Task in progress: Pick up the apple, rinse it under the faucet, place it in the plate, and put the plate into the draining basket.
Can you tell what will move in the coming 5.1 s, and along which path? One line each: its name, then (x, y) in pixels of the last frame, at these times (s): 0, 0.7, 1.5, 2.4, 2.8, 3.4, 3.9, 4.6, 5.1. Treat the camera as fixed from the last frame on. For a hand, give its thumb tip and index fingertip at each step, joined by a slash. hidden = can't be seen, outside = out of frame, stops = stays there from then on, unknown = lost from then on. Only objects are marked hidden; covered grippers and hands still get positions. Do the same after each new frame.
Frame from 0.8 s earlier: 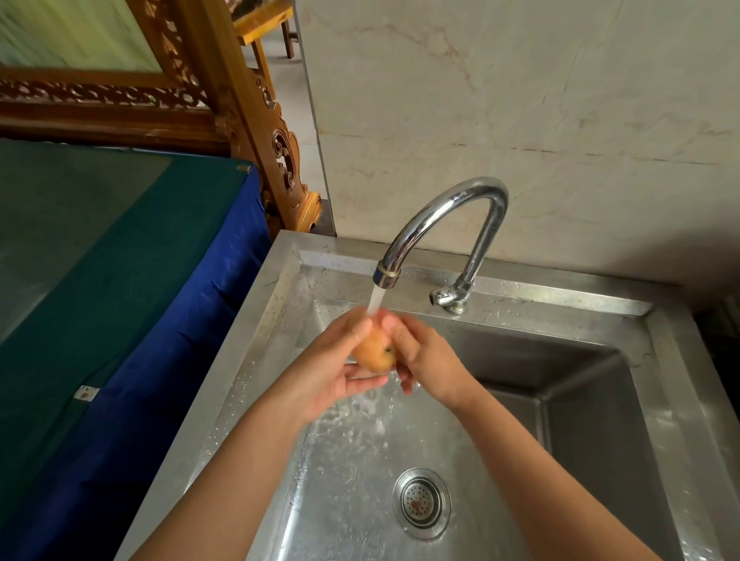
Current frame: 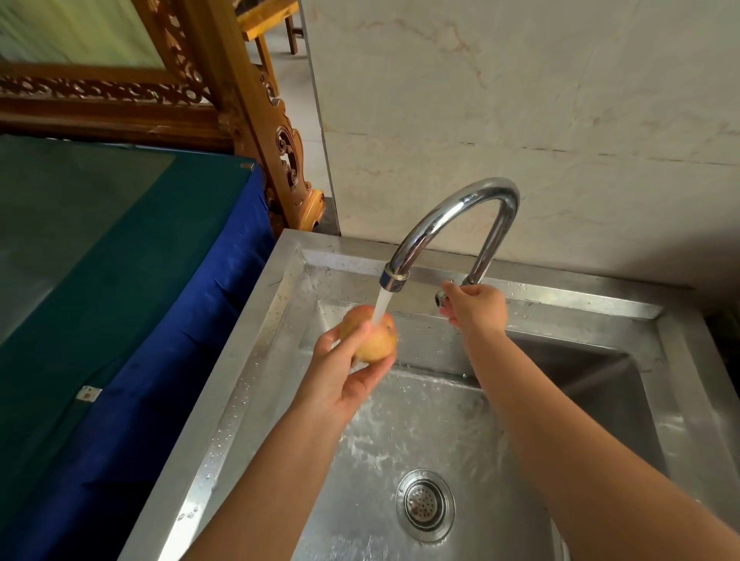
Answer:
red-yellow apple: (370, 334) (374, 344) (394, 419) hidden hidden outside outside outside hidden
left hand: (375, 325)/(366, 318) (381, 343)/(363, 323) (384, 482)/(383, 379) unknown
right hand: (447, 285)/(444, 297) (446, 333)/(447, 342) (392, 496)/(418, 415) unknown

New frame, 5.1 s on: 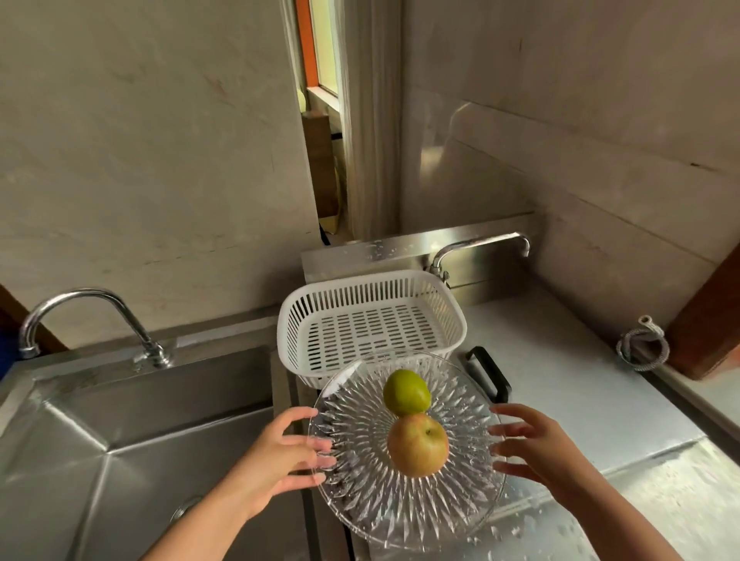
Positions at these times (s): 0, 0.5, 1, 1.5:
red-yellow apple: (417, 445) (382, 334) (372, 316) (371, 323)
clear patterned glass plate: (408, 452) (376, 338) (367, 320) (369, 327)
green lime: (407, 393) (369, 296) (365, 286) (363, 295)
left hand: (323, 465)/(323, 416) (295, 358)/(299, 322) (301, 336)/(305, 310) (306, 342)/(308, 319)
right hand: (500, 451)/(486, 414) (452, 321)/(442, 303) (428, 312)/(423, 298) (427, 319)/(419, 304)

